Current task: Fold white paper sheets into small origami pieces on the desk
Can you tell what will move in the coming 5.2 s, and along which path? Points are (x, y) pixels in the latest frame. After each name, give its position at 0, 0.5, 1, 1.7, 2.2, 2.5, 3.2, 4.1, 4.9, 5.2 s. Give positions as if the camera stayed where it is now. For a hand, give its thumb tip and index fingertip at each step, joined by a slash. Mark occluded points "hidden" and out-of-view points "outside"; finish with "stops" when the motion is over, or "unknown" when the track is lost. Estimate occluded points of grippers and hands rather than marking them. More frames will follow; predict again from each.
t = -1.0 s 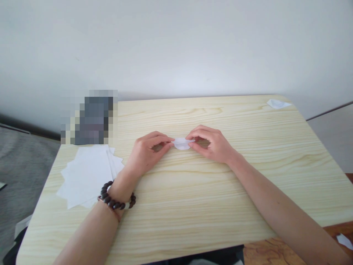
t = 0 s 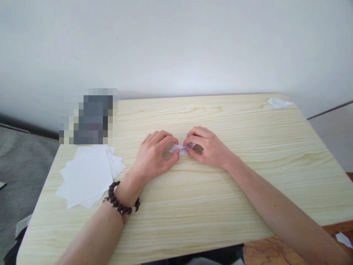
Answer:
white origami paper boat: (181, 149) (182, 149) (181, 149) (182, 149) (181, 148) (181, 148) (180, 145) (179, 138) (269, 110) (280, 115)
left hand: (176, 149)/(178, 146) (177, 151)/(178, 146) (177, 150)/(178, 147) (181, 151)/(179, 147) (180, 151)/(179, 145) (180, 151)/(180, 145) (174, 148)/(171, 144) (171, 139)/(169, 137) (176, 139)/(180, 134) (184, 144)/(185, 131)
right hand: (188, 148)/(184, 148) (186, 151)/(185, 148) (190, 150)/(188, 148) (188, 151)/(186, 148) (187, 150)/(183, 146) (185, 150)/(183, 145) (184, 149)/(186, 143) (191, 136)/(188, 137) (284, 113)/(281, 111) (294, 115)/(290, 113)

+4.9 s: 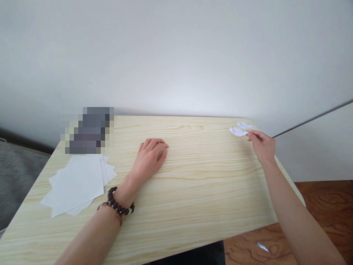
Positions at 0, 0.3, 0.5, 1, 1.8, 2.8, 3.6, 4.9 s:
white origami paper boat: (238, 131) (247, 135) stops
white paper sheet: (76, 183) (76, 183) (76, 183) (76, 183) (76, 183) (78, 188) (149, 160) (176, 158)
left hand: (166, 151)/(169, 148) (172, 156)/(174, 145) (172, 156)/(174, 145) (167, 161)/(170, 149) (104, 196)/(82, 178) (89, 210)/(97, 203) (138, 172)/(145, 177) (157, 146)/(169, 152)
right hand: (248, 133)/(247, 132) (256, 135)/(254, 134) (257, 134)/(256, 131) (216, 145)/(214, 142) (181, 152)/(177, 150) (181, 153)/(177, 151) (179, 153)/(175, 152) (184, 154)/(177, 151)

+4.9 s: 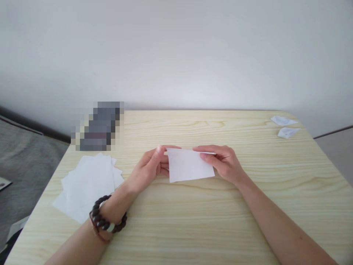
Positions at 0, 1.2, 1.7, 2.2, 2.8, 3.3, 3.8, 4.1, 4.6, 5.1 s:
white paper sheet: (190, 165) (185, 160) stops
left hand: (167, 147)/(181, 153) (178, 152)/(181, 151) (179, 150)/(180, 152) (181, 154)/(179, 151) stops

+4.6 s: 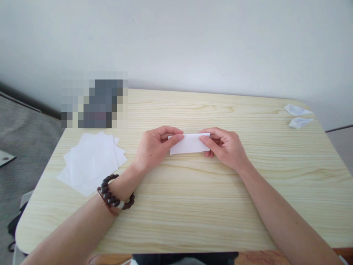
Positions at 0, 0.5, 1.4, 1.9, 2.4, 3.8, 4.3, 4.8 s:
white paper sheet: (189, 144) (190, 144) (189, 144) (192, 156) (190, 155) (190, 146) (193, 150) (207, 151)
left hand: (186, 136)/(182, 134) (185, 136)/(183, 135) (185, 137)/(182, 134) (191, 148)/(193, 147) (188, 145)/(186, 144) (185, 138)/(183, 136) (183, 143)/(185, 146) (178, 140)/(181, 143)
right hand: (200, 139)/(198, 137) (200, 139)/(198, 137) (200, 140)/(198, 139) (195, 148)/(194, 149) (196, 148)/(197, 150) (210, 138)/(203, 140) (202, 145)/(201, 151) (215, 139)/(217, 149)

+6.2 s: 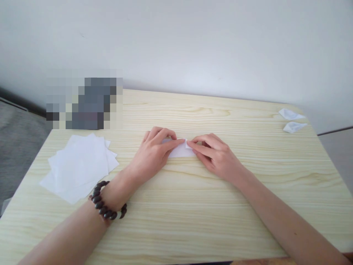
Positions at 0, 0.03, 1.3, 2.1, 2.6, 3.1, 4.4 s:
white paper sheet: (180, 149) (180, 149) (181, 150) (184, 148) (184, 147) (180, 154) (183, 166)
left hand: (173, 144)/(185, 141) (173, 144)/(185, 141) (171, 147)/(184, 140) (179, 147)/(185, 141) (186, 148)/(187, 139) (190, 145)/(185, 145) (190, 151)/(187, 156)
right hand: (196, 152)/(185, 146) (196, 152)/(185, 146) (200, 153)/(185, 147) (207, 154)/(193, 151) (206, 159)/(195, 154) (193, 149)/(194, 154) (193, 153)/(195, 158)

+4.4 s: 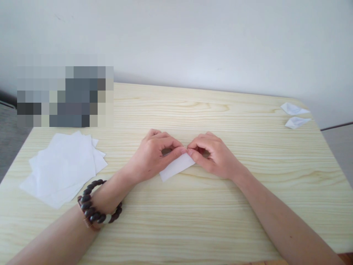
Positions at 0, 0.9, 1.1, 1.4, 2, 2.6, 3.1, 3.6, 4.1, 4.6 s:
white paper sheet: (177, 166) (179, 168) (178, 155) (183, 138) (184, 137) stops
left hand: (185, 150)/(182, 155) (182, 151)/(183, 154) (180, 144)/(181, 144) (167, 134)/(175, 126) (178, 147)/(185, 142) (178, 151)/(187, 144) (177, 154)/(189, 149) (175, 151)/(185, 146) (178, 153)/(186, 148) (177, 155)/(192, 147)
right hand: (188, 152)/(190, 157) (200, 152)/(204, 161) (198, 143)/(197, 142) (200, 152)/(194, 138) (194, 147)/(188, 146) (194, 139)/(194, 139) (199, 136)/(200, 140) (200, 146)/(195, 145) (198, 142)/(197, 144) (196, 139)/(199, 140)

